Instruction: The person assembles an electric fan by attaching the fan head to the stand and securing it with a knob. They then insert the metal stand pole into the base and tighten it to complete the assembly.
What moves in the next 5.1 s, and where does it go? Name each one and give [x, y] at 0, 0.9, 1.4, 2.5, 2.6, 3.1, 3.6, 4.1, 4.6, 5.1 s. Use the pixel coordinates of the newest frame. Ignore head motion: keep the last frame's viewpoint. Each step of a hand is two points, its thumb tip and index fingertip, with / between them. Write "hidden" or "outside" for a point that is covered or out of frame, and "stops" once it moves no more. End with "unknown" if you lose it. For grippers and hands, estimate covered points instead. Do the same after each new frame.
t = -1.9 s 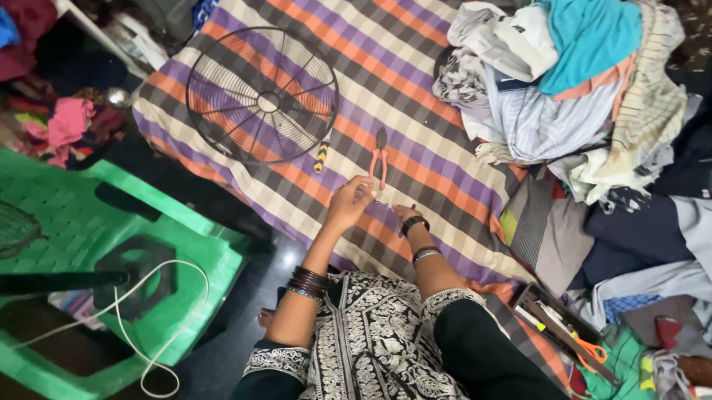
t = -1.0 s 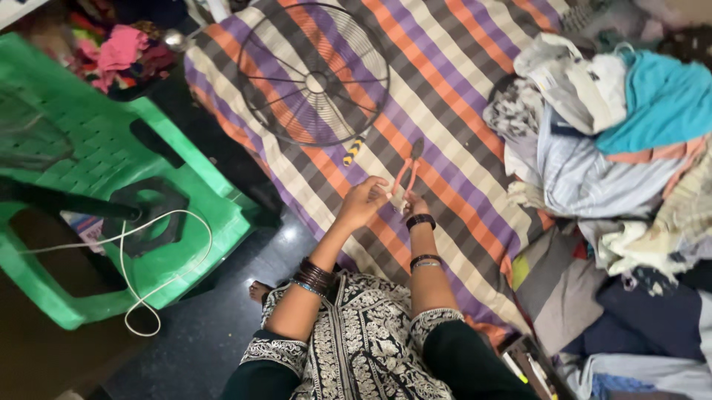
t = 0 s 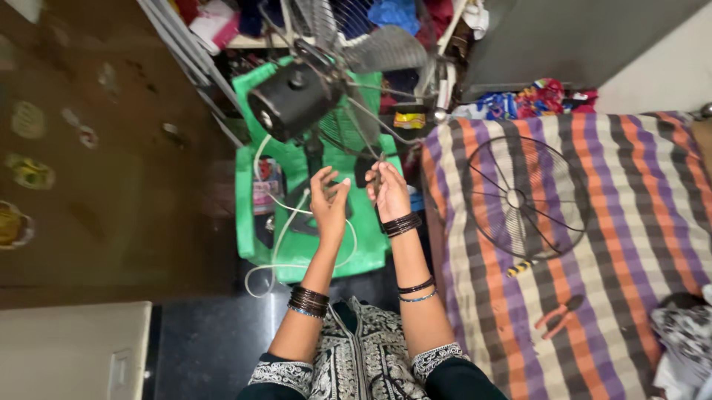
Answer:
black fan head with blades and rear guard: [328, 69] [286, 89] [284, 81] [285, 88] [286, 89] [296, 91] [277, 85] [270, 87] [230, 83] [231, 110]
left hand: [348, 182]/[329, 168] [274, 159]/[255, 148] [288, 155]/[268, 139] [285, 141]/[283, 122] [285, 139]/[283, 120] [285, 147]/[272, 133] [253, 150]/[199, 147] [231, 128]/[183, 104] [279, 170]/[238, 145] [252, 165]/[238, 148]
right hand: [383, 166]/[376, 170] [250, 74]/[260, 64] [242, 57]/[257, 60] [268, 77]/[268, 71] [274, 84]/[276, 79] [270, 94]/[277, 87] [293, 135]/[285, 105] [298, 148]/[295, 120] [272, 125]/[279, 105] [307, 103]/[309, 95]

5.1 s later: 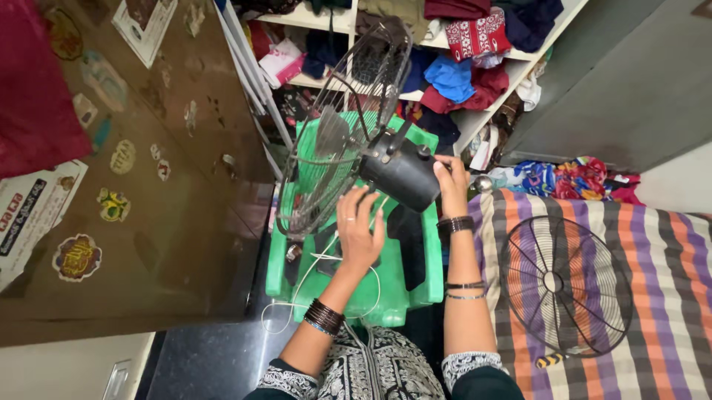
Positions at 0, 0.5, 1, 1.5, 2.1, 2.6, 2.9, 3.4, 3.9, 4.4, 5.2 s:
black fan head with blades and rear guard: [363, 151] [371, 154] [369, 152] [369, 154] [375, 155] [372, 154] [365, 157] [361, 166] [372, 170] [367, 170] [369, 155]
left hand: [380, 212]/[375, 194] [388, 219]/[378, 189] [392, 215]/[375, 182] [400, 220]/[386, 189] [403, 229]/[392, 196] [413, 244]/[412, 215] [426, 279]/[436, 275] [411, 260]/[393, 215] [443, 276]/[422, 225] [414, 275]/[402, 232] [338, 262]/[337, 224]
right hand: [435, 166]/[436, 159] [444, 147]/[439, 145] [436, 151]/[431, 147] [438, 145]/[431, 139] [447, 145]/[433, 140] [446, 142]/[431, 139] [442, 132]/[429, 132] [442, 128]/[430, 130] [440, 121]/[431, 119] [445, 132]/[434, 131] [443, 155]/[434, 146]

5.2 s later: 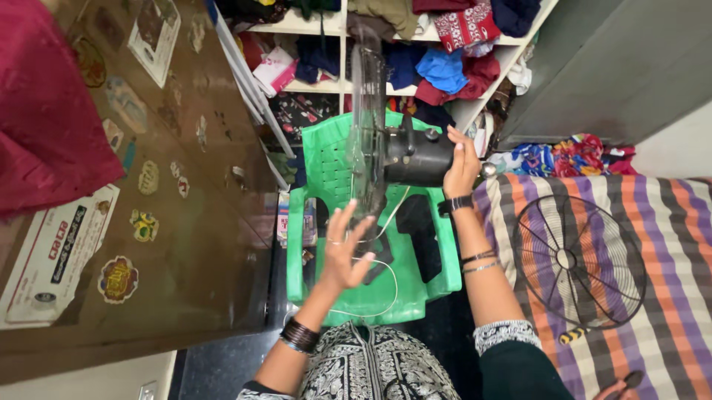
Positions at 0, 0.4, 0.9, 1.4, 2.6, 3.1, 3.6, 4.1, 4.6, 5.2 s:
black fan head with blades and rear guard: [385, 151] [374, 149] [371, 133] [375, 127] [404, 121] [404, 123] [398, 132] [394, 128] [390, 123] [391, 121]
left hand: [371, 255]/[367, 218] [311, 213]/[296, 188] [279, 168]/[271, 153] [277, 157]/[271, 143] [407, 162]/[384, 127] [393, 157]/[382, 125] [412, 170]/[393, 142] [418, 168]/[397, 137] stops
right hand: [460, 144]/[450, 136] [455, 161]/[445, 157] [446, 139]/[436, 142] [422, 134]/[407, 126] [444, 149]/[428, 138] [451, 159]/[432, 155] [433, 160]/[429, 151] [425, 156]/[421, 151] [423, 157]/[418, 151] [421, 149]/[425, 150]

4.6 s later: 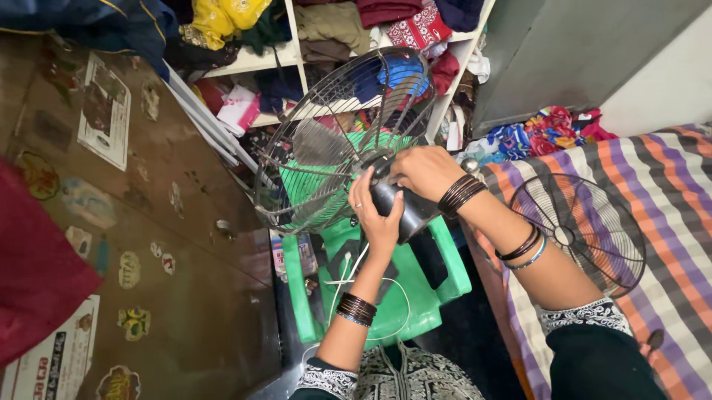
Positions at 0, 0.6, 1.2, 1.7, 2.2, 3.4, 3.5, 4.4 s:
black fan head with blades and rear guard: [362, 156] [361, 153] [356, 157] [352, 157] [356, 159] [370, 162] [370, 161] [383, 152]
left hand: [401, 193]/[369, 169] [403, 193]/[371, 170] [361, 213]/[347, 196] [362, 217]/[358, 201] [367, 220]/[357, 201] [377, 205]/[383, 210] [375, 206]/[381, 211] [362, 188]/[351, 180]
right hand: [403, 183]/[396, 177] [399, 175]/[403, 174] [380, 180]/[385, 174] [385, 170]/[390, 170] [395, 172]/[390, 167] [415, 186]/[419, 179] [413, 189]/[415, 175] [413, 200]/[391, 200]

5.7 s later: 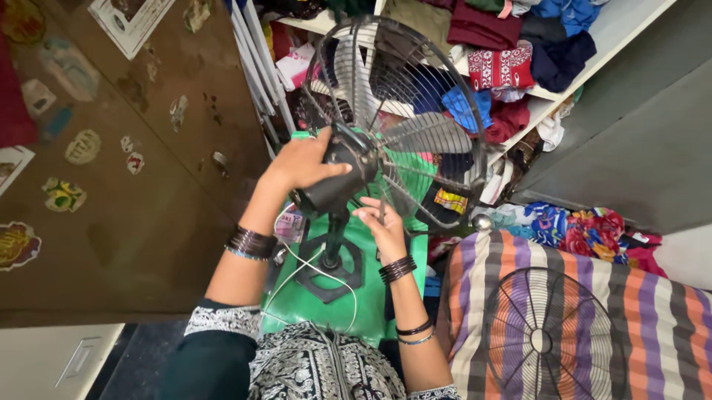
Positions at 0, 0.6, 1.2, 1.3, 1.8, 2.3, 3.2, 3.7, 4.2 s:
black fan head with blades and rear guard: [373, 142] [356, 119] [354, 112] [356, 110] [353, 108] [361, 125] [380, 164] stops
small flat metal tool: [382, 209] [375, 201] [367, 188] [364, 185] [356, 166] hidden hidden hidden hidden
left hand: [346, 171]/[325, 128] [322, 132]/[307, 95] [321, 122]/[307, 85] [321, 122]/[307, 85] [318, 124]/[304, 87] [330, 149]/[314, 110] [350, 207]/[325, 152] [343, 209]/[322, 155] [328, 202]/[324, 157]
right hand: [361, 215]/[363, 201] [358, 207]/[356, 195] [353, 193]/[348, 182] [351, 189]/[346, 177] [339, 160]/[348, 147] [343, 172]/[344, 172] [359, 204]/[352, 207] [360, 207]/[353, 209] [360, 236]/[372, 214]

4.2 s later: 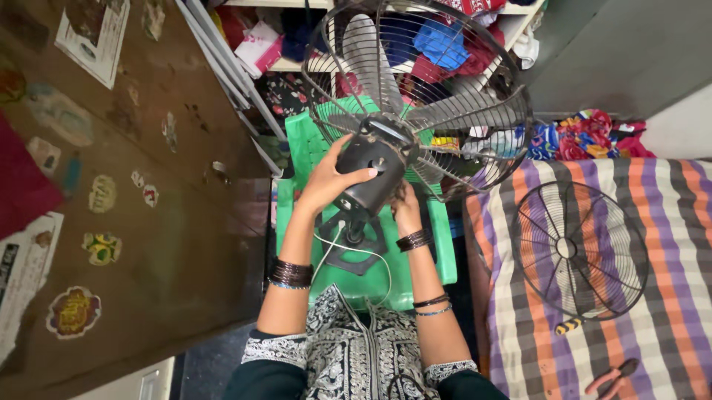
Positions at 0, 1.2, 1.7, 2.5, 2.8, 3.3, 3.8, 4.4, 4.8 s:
black fan head with blades and rear guard: [395, 128] [396, 110] [453, 97] [581, 236] [624, 260] [690, 266] [671, 232] [628, 229] [628, 230]
small flat metal tool: hidden hidden [499, 118] [616, 279] [640, 293] [680, 283] hidden hidden hidden
left hand: [373, 176]/[350, 135] [364, 184]/[360, 177] [393, 175]/[397, 171] [478, 260]/[488, 250] [499, 271]/[516, 250] [603, 275]/[567, 248] [595, 252]/[583, 229] [563, 218]/[560, 220] [570, 209]/[564, 215]
right hand: [394, 201]/[398, 177] [386, 110]/[398, 116] [451, 107]/[469, 115] [580, 240]/[590, 255] [611, 258]/[619, 271] [665, 266]/[670, 271] [644, 240]/[655, 240] [580, 231]/[583, 228] [579, 234]/[584, 231]

